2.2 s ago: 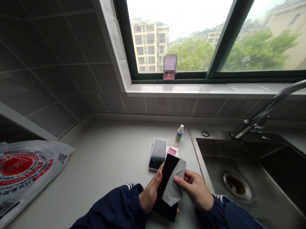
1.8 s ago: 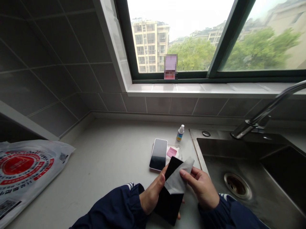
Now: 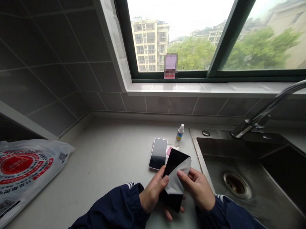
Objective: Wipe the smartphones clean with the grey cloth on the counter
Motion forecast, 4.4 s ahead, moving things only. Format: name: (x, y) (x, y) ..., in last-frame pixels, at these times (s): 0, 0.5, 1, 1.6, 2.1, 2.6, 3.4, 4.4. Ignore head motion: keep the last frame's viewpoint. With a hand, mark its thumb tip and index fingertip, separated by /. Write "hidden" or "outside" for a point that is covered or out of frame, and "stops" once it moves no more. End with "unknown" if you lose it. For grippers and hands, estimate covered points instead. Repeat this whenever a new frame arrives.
white-backed smartphone: (175, 180) (183, 171) (182, 170) (176, 168) (175, 167) (165, 183) (165, 184) (157, 169)
grey cleaning cloth: (177, 178) (183, 171) (183, 171) (178, 178) (178, 177) (174, 203) (171, 202) (179, 181)
left hand: (168, 175)/(174, 166) (168, 176)/(176, 177) (179, 194)/(175, 172) (180, 192)/(166, 162) (178, 188)/(169, 164) (153, 167)/(176, 172) (152, 165)/(176, 174) (137, 159)/(158, 154)
right hand: (180, 171)/(176, 169) (187, 164)/(184, 161) (186, 165)/(183, 160) (178, 175)/(174, 170) (177, 181)/(172, 174) (174, 197)/(168, 191) (171, 205)/(164, 198) (179, 176)/(173, 173)

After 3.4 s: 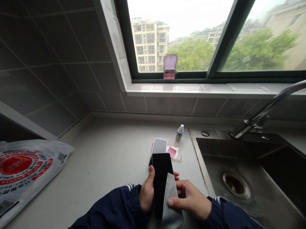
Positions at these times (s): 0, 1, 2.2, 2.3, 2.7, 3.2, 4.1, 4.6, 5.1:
white-backed smartphone: (164, 184) (157, 170) (162, 166) (164, 167) (173, 174) (175, 174) (177, 175) (179, 178) (172, 171)
grey cleaning cloth: (171, 202) (179, 181) (181, 171) (183, 171) (187, 167) (177, 178) (180, 174) (192, 162) (200, 158)
left hand: (152, 166)/(176, 174) (137, 159)/(158, 154) (147, 157)/(156, 155) (149, 158)/(158, 157) (160, 166)/(178, 173) (158, 166)/(177, 170) (160, 168)/(186, 197) (163, 171)/(187, 210) (157, 166)/(182, 187)
right hand: (171, 205)/(164, 198) (178, 176)/(173, 173) (182, 169)/(178, 164) (183, 168)/(180, 162) (188, 163)/(186, 158) (178, 173)/(175, 172) (182, 169)/(179, 166) (195, 157)/(192, 159) (206, 154)/(198, 155)

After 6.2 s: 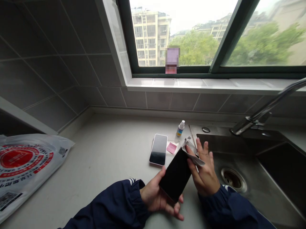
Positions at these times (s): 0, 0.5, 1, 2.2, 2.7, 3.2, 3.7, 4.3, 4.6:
white-backed smartphone: (178, 174) (176, 172) (178, 171) (180, 178) (180, 178) (179, 173) (175, 157) (163, 166) (158, 164)
grey cleaning cloth: (192, 152) (192, 154) (201, 149) (201, 155) (201, 155) (200, 154) (206, 156) (186, 183) (167, 188)
left hand: (162, 165)/(185, 197) (161, 164)/(184, 192) (161, 164)/(185, 188) (165, 167)/(186, 193) (163, 166)/(185, 193) (162, 164)/(184, 187) (153, 154)/(170, 162) (149, 151)/(168, 150) (148, 150)/(173, 157)
right hand: (190, 159)/(187, 145) (190, 161)/(189, 145) (205, 150)/(199, 148) (201, 152)/(194, 153) (203, 151)/(197, 153) (197, 151)/(191, 155) (197, 158)/(195, 162) (180, 189)/(174, 176) (176, 189)/(162, 179)

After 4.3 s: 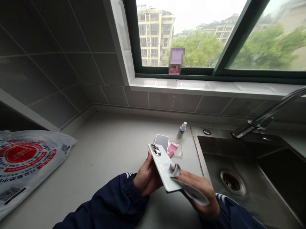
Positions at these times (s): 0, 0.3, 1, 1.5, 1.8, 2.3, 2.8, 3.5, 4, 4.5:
white-backed smartphone: (164, 167) (159, 164) (167, 177) (168, 183) (168, 187) (168, 185) (167, 189) stops
grey cleaning cloth: (187, 184) (168, 188) (175, 166) (175, 160) (174, 160) (163, 174) (169, 166) (167, 170) stops
left hand: (151, 151)/(170, 151) (150, 150)/(175, 158) (158, 160)/(177, 164) (161, 163)/(183, 174) (164, 167)/(186, 188) (158, 160)/(180, 169) (161, 164)/(182, 171) (161, 161)/(174, 160) (161, 162)/(176, 164) (160, 160)/(179, 166)
right hand: (181, 191)/(176, 177) (177, 190)/(163, 179) (176, 176)/(177, 157) (174, 178)/(175, 158) (174, 180)/(176, 158) (164, 199)/(158, 178) (173, 182)/(170, 163) (170, 188)/(165, 168) (169, 190)/(165, 168) (169, 191)/(165, 168)

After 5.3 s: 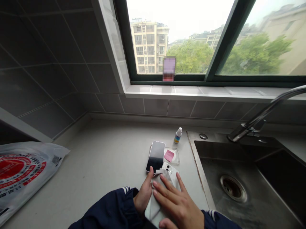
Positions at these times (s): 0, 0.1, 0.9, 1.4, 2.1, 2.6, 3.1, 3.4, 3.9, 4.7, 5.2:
white-backed smartphone: (162, 197) (162, 194) (162, 189) (157, 184) (157, 183) (158, 182) (158, 185) (159, 185) (159, 185) stops
grey cleaning cloth: (157, 190) (155, 198) (154, 203) (152, 197) (154, 197) (154, 196) (154, 198) (154, 199) (155, 200) (154, 202) (155, 205)
left hand: (154, 167)/(176, 179) (153, 167)/(174, 182) (150, 165)/(179, 185) (144, 164)/(173, 176) (144, 166)/(167, 175) (144, 167)/(169, 175) (146, 170)/(169, 176) (146, 172)/(170, 177) (147, 172)/(171, 179) (150, 172)/(171, 179) unknown
right hand: (160, 222)/(154, 191) (158, 220)/(149, 202) (156, 227)/(150, 227) (157, 221)/(157, 209) (157, 219)/(157, 205) (160, 209)/(156, 204) (155, 223)/(156, 199) (155, 224)/(157, 201) (158, 220)/(156, 203) (156, 224)/(156, 203) (156, 223)/(155, 207)

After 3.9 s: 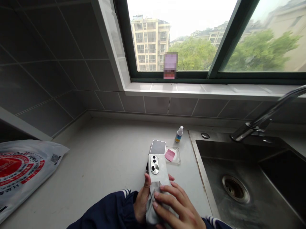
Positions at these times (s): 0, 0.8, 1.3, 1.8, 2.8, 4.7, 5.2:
grey cleaning cloth: (154, 202) (154, 203) (155, 206) (155, 213) (156, 213) (157, 210) (157, 208)
right hand: (158, 223)/(155, 205) (156, 226)/(156, 204) (156, 225)/(155, 209) (158, 217)/(154, 215) (154, 218)/(152, 214) (158, 216)/(152, 210) (157, 219)/(153, 214)

